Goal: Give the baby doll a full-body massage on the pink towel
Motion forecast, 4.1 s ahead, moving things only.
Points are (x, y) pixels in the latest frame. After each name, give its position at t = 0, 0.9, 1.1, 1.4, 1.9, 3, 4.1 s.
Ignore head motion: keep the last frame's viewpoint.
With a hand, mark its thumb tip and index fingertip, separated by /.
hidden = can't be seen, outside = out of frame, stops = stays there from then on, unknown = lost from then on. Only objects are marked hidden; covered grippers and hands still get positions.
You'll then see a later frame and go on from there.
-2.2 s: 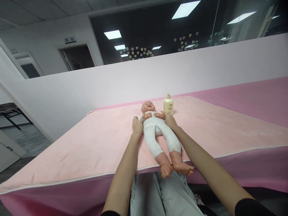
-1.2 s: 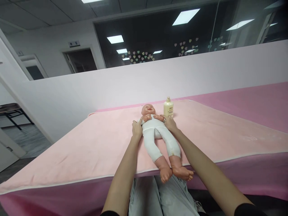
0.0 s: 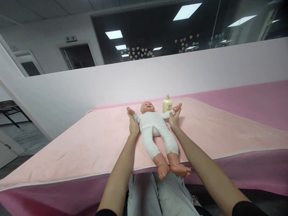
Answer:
right hand: (171, 113)/(180, 107) (166, 114)/(169, 108) (171, 114)/(179, 110) (166, 115)/(168, 107) (163, 118)/(156, 113) (166, 116)/(165, 108) (167, 114)/(169, 106)

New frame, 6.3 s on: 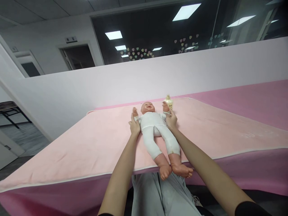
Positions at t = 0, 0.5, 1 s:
left hand: (137, 120)/(132, 115) (141, 121)/(139, 115) (140, 122)/(139, 115)
right hand: (169, 115)/(169, 109) (165, 117)/(162, 111) (166, 117)/(164, 112)

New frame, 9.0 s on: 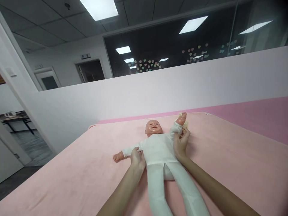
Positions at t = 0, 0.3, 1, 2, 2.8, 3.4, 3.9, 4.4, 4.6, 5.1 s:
right hand: (177, 133)/(181, 127) (175, 132)/(177, 125) (171, 134)/(169, 129) (173, 137)/(172, 130) (179, 147)/(183, 148) (175, 138)/(171, 134) (169, 135)/(170, 138) (176, 144)/(175, 142) (180, 146)/(184, 148) (177, 143)/(175, 140)

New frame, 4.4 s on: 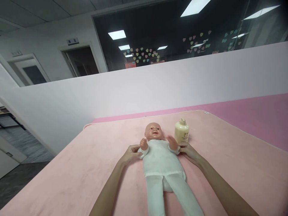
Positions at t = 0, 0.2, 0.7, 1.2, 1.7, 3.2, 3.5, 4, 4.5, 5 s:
left hand: (143, 154)/(146, 149) (141, 162)/(142, 157) (139, 159)/(140, 156) (141, 142)/(142, 147) (143, 141)/(142, 148) (141, 159)/(141, 156) (139, 160)/(135, 163) (139, 161)/(138, 158) (137, 143)/(132, 135) (140, 144)/(134, 136)
right hand: (176, 151)/(175, 148) (180, 153)/(185, 156) (178, 150)/(176, 147) (173, 143)/(170, 142) (172, 143)/(170, 142) (178, 155)/(173, 150) (180, 157)/(180, 154) (178, 152)/(179, 151) (177, 142)/(173, 139) (173, 140)/(171, 141)

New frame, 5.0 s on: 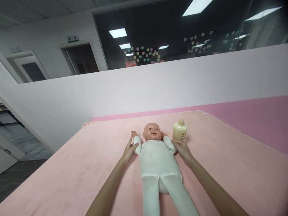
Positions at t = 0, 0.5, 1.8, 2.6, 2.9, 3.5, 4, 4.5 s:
left hand: (139, 143)/(132, 135) (140, 144)/(142, 138) (139, 162)/(137, 158) (137, 155)/(140, 149) (135, 141)/(137, 138) (140, 140)/(141, 142) (139, 143)/(142, 139) (138, 162)/(140, 158)
right hand: (171, 141)/(169, 141) (171, 140)/(169, 142) (177, 156)/(177, 154) (176, 150)/(171, 145) (175, 144)/(170, 141) (171, 141)/(169, 143) (174, 142)/(170, 140) (180, 159)/(180, 158)

